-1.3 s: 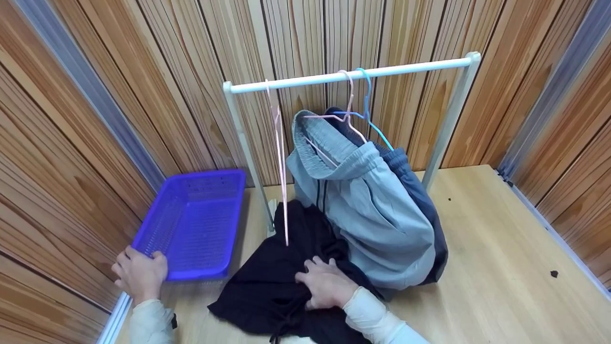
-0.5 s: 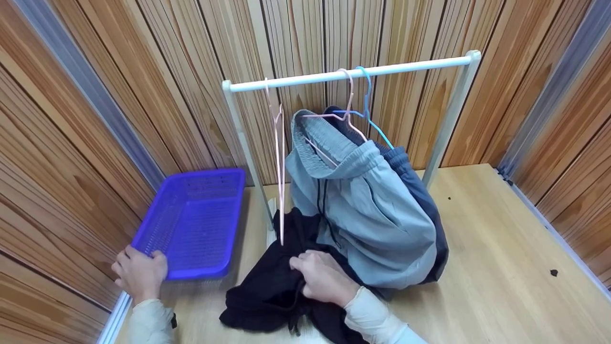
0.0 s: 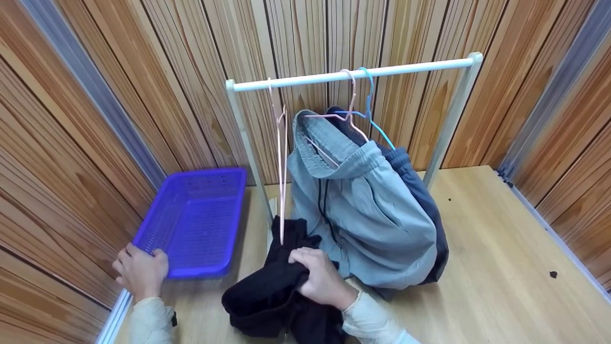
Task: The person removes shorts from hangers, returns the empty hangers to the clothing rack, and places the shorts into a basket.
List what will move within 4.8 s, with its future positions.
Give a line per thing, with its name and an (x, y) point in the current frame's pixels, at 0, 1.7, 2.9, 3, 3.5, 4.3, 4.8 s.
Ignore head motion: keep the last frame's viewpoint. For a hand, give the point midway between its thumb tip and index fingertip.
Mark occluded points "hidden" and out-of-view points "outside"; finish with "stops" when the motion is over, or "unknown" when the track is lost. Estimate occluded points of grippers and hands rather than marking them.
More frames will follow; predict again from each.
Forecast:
black shorts: (281, 287) (182, 238) (182, 234) (181, 234) (199, 227) stops
right hand: (297, 272) (208, 222) (203, 223) (201, 223) (211, 219) (226, 219) (222, 226)

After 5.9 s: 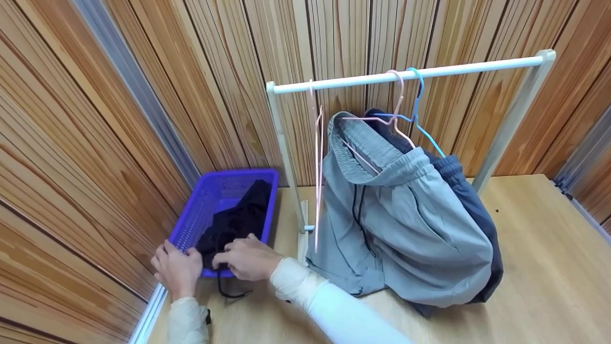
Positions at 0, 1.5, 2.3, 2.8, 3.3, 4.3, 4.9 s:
black shorts: (236, 223) (229, 230) (238, 235) stops
left hand: (181, 245) (181, 244) (181, 244) (184, 242) (224, 212) (288, 178) (296, 160)
right hand: (227, 266) (241, 230) (245, 245) (262, 239) (294, 246) (395, 208) (444, 181)

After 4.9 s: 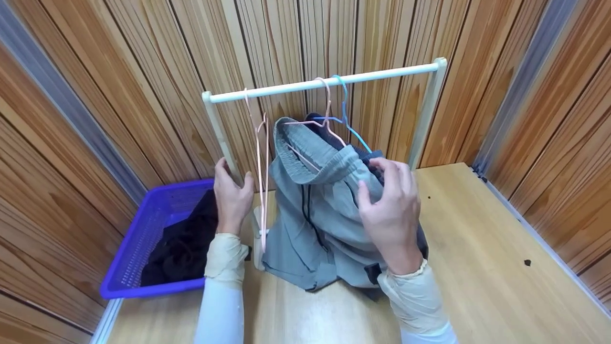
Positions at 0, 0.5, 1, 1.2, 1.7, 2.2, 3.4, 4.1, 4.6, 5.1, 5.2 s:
light grey shorts: (332, 208) (332, 207) (332, 207) (332, 209) (329, 206) (329, 205) (335, 212) (344, 242) (347, 254) (347, 260) (346, 260)
pink hanger: (325, 128) (325, 128) (323, 128) (323, 129) (324, 128) (322, 128) (329, 137) (339, 190) (338, 213) (336, 228) (335, 229)
left hand: (242, 166) (244, 156) (244, 162) (243, 164) (244, 164) (243, 164) (245, 172) (244, 178) (265, 214) (277, 233) (279, 236)
right hand: (370, 173) (367, 175) (370, 179) (371, 180) (370, 181) (370, 180) (388, 190) (407, 228) (409, 240) (405, 244) (404, 245)

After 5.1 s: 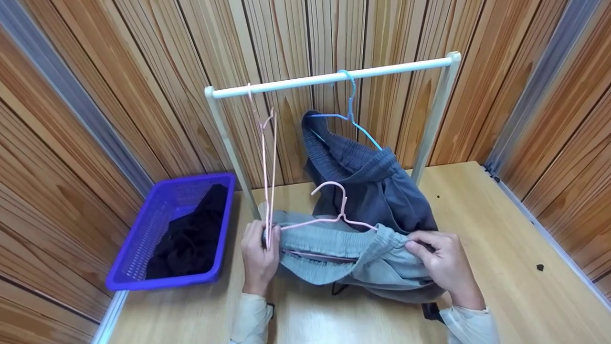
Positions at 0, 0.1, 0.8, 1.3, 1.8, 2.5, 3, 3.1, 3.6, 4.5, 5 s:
pink hanger: (340, 225) (339, 225) (339, 237) (340, 240) (339, 241) (331, 236) (322, 236) (320, 236) (316, 235) (305, 228) (301, 228)
left hand: (280, 227) (282, 231) (297, 249) (296, 251) (296, 251) (288, 246) (281, 245) (280, 244) (275, 249) (268, 247) (263, 246)
right hand: (410, 244) (408, 244) (403, 248) (396, 244) (377, 245) (387, 243) (406, 235) (410, 234) (424, 228) (449, 233) (463, 234)

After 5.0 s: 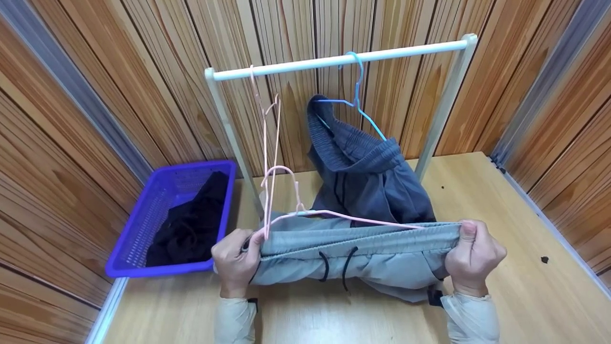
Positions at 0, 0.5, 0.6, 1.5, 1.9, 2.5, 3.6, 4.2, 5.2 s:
light grey shorts: (351, 255) (351, 256) (351, 257) (348, 255) (339, 255) (336, 257) (334, 256) (329, 258) (327, 265)
pink hanger: (304, 217) (298, 212) (297, 212) (289, 206) (287, 207) (291, 212) (285, 207) (278, 208) (288, 215)
right hand: (471, 226) (468, 226) (468, 225) (459, 228) (437, 232) (425, 233) (425, 233) (407, 232) (375, 233)

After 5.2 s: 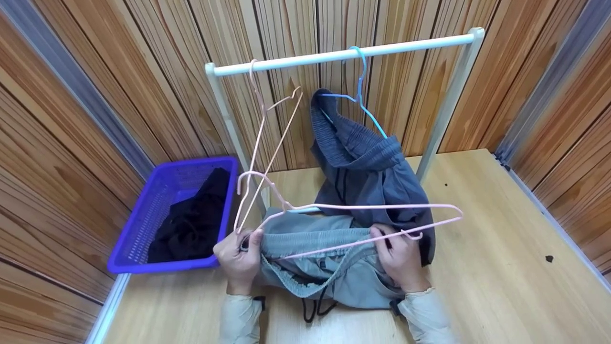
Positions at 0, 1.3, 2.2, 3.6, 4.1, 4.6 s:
pink hanger: (289, 212) (292, 225) (302, 235) (313, 226) (317, 224) (318, 226)
left hand: (263, 234) (266, 239) (269, 245) (274, 240) (278, 240) (266, 241)
right hand: (377, 231) (382, 221) (425, 229) (393, 245) (391, 238) (392, 240)

